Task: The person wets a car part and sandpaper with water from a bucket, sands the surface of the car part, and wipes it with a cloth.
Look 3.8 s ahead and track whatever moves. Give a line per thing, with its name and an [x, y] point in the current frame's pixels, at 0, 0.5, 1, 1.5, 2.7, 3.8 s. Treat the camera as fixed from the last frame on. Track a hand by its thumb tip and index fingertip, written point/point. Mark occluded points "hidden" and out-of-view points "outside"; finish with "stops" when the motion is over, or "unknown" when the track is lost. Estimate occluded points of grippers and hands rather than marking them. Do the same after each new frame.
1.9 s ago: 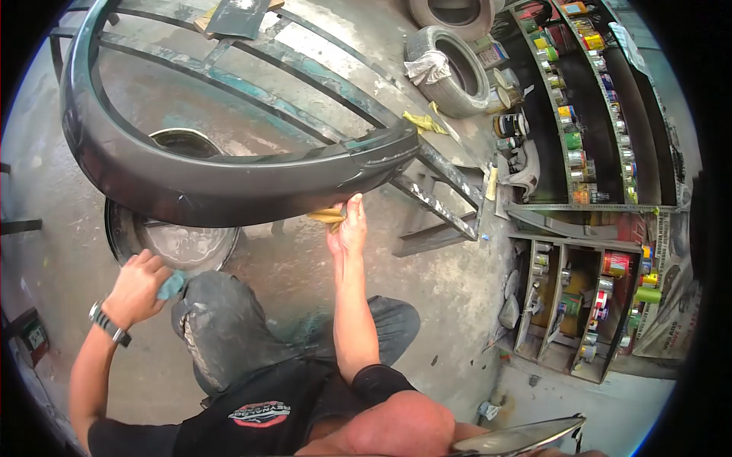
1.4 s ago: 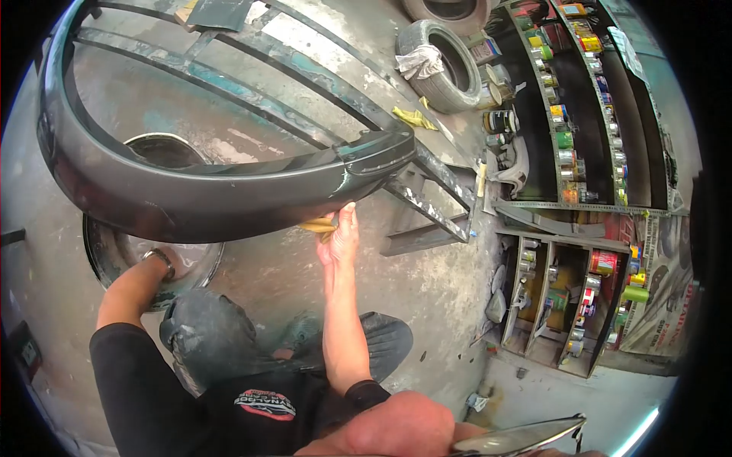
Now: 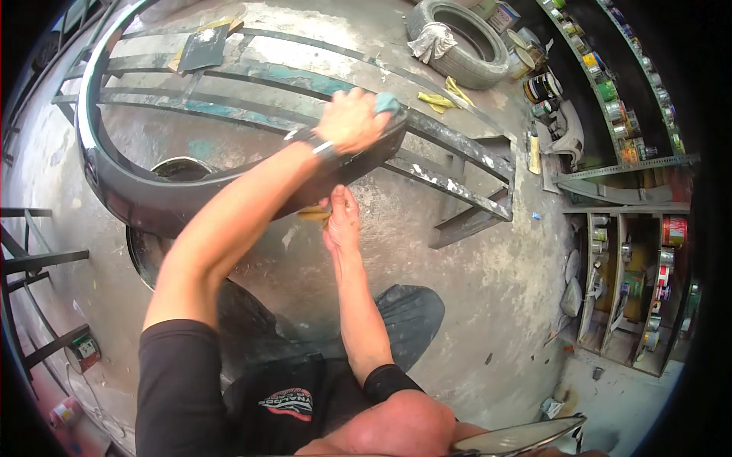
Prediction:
light blue cloth: [385, 105] [405, 109] [328, 153] [228, 173] stops
folded gray and yellow sandpaper: [315, 213] [312, 213] [317, 213] [379, 218] [367, 122] hidden
left hand: [386, 115]/[369, 109] [394, 117]/[403, 96] [275, 180]/[316, 154] [240, 178]/[221, 168] [234, 180]/[218, 172] [231, 180]/[214, 171]
right hand: [341, 185]/[326, 194] [337, 186]/[324, 192] [342, 183]/[325, 192] [396, 215]/[396, 208] [359, 164]/[356, 131] [374, 113]/[374, 109]

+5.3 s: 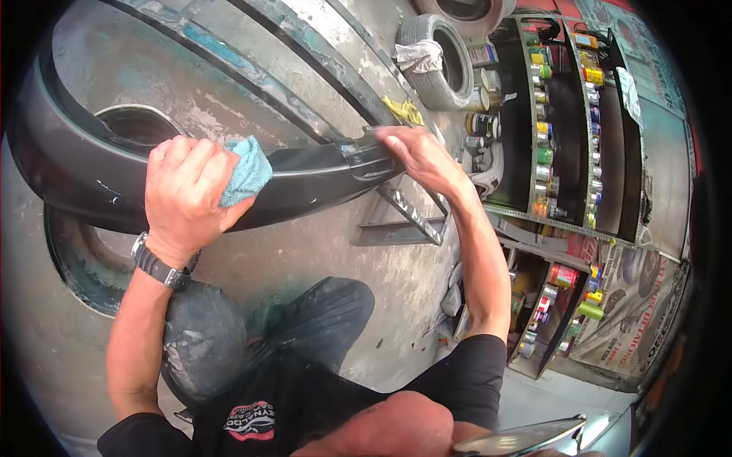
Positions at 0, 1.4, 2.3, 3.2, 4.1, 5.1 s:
folded gray and yellow sandpaper: [376, 135] [372, 147] [386, 132] [352, 149] [425, 132] [411, 149]
right hand: [387, 139]/[382, 135] [389, 167]/[384, 148] [390, 141]/[387, 128] [354, 139]/[350, 132] [426, 142]/[434, 117] [387, 175]/[398, 148]

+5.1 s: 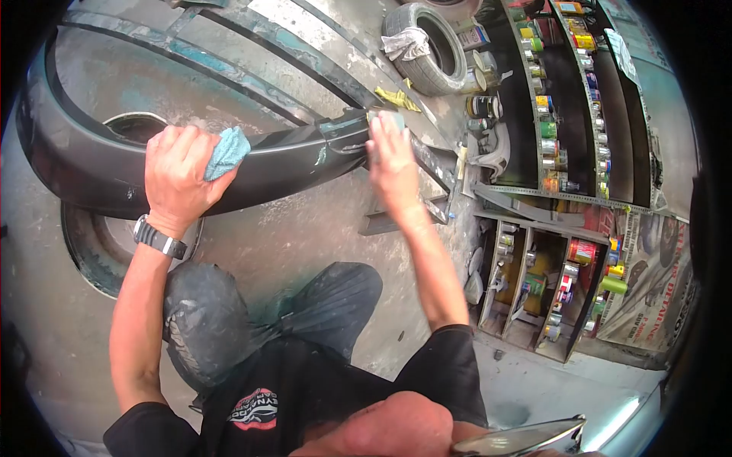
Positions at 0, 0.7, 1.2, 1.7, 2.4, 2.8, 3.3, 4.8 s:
light blue cloth: [228, 153] [227, 153] [228, 152] [227, 152] [228, 150] [226, 151] [225, 153] [339, 147]
folded gray and yellow sandpaper: [385, 119] [406, 126] [343, 130] [400, 111] [382, 126] [411, 119] [350, 140] [344, 224]
left hand: [227, 158]/[218, 142] [223, 161]/[229, 131] [227, 156]/[233, 132] [226, 156]/[230, 132] [226, 152]/[230, 130] [225, 154]/[228, 132] [225, 156]/[227, 134] [324, 149]/[359, 136]
right hand: [366, 146]/[372, 120] [396, 138]/[403, 120] [321, 135]/[360, 133] [379, 109]/[402, 116] [359, 128]/[393, 125] [402, 129]/[409, 112] [325, 175]/[326, 144] [341, 230]/[341, 208]

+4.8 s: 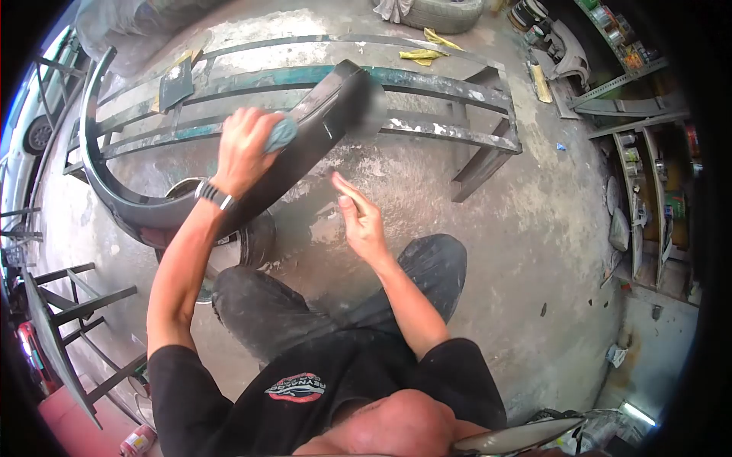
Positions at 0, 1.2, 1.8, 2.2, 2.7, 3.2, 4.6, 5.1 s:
light blue cloth: [279, 134] [216, 184] stops
folded gray and yellow sandpaper: [341, 194] [369, 86] [356, 100] [316, 142] [345, 111] [288, 140] [359, 76] [347, 151]
left hand: [276, 142]/[281, 116] [221, 182]/[209, 175] stops
right hand: [334, 202]/[333, 180] [367, 89]/[357, 83] [354, 97]/[352, 93] [319, 138]/[308, 130] [339, 114]/[332, 106] [294, 141]/[290, 137] [373, 86]/[359, 81] [339, 122]/[329, 112]

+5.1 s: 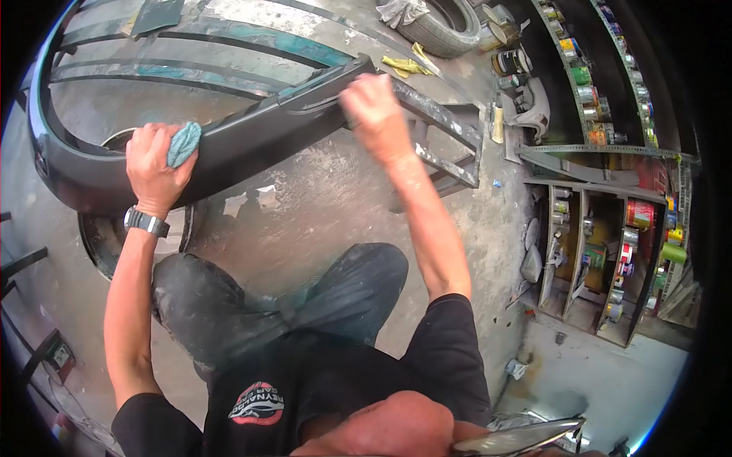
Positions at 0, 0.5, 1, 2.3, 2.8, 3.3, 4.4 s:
light blue cloth: [183, 144] [160, 142] [218, 194] hidden [110, 235] [355, 119] [276, 74]
folded gray and yellow sandpaper: [335, 146] [299, 209] [230, 222] [316, 225] [362, 191] [374, 86] [302, 121]
left hand: [187, 145]/[178, 129] [168, 137]/[162, 124] [254, 203]/[243, 148] [171, 243]/[171, 229] [137, 266]/[116, 227] [341, 124]/[357, 105] [296, 75]/[278, 78]
right hand: [342, 116]/[338, 101] [306, 208]/[305, 192] [302, 229]/[246, 146] [323, 225]/[323, 216] [355, 193]/[363, 176] [314, 107]/[359, 85] [256, 148]/[305, 121]

